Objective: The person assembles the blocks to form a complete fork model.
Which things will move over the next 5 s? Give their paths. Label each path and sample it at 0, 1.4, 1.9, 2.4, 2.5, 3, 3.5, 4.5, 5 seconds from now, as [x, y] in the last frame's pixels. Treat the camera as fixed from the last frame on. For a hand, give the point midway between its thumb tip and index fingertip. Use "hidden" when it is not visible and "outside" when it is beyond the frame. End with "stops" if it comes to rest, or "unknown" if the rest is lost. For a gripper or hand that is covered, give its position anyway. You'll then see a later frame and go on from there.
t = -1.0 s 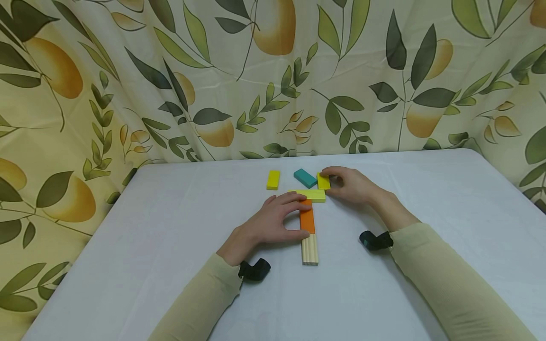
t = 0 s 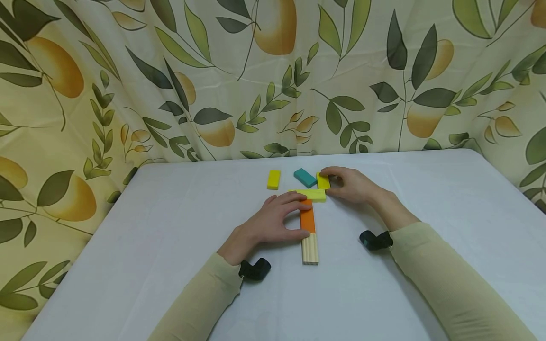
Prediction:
right hand: [332, 183] [336, 176] [328, 173] [322, 172] [321, 172] [317, 173] [314, 175] stops

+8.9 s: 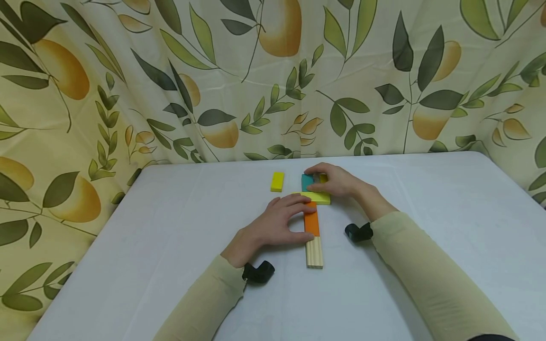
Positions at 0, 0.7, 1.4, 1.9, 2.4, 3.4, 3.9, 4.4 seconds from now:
right hand: [317, 181] [317, 181] [321, 179] [324, 178] [324, 179] [321, 190] [319, 195] [319, 198]

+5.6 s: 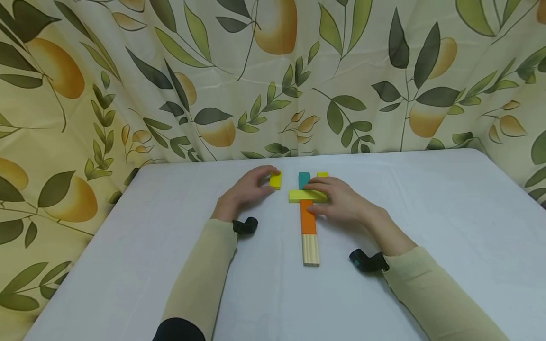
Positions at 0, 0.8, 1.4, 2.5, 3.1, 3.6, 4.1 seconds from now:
small yellow block: [276, 180] [282, 180] [286, 180] stops

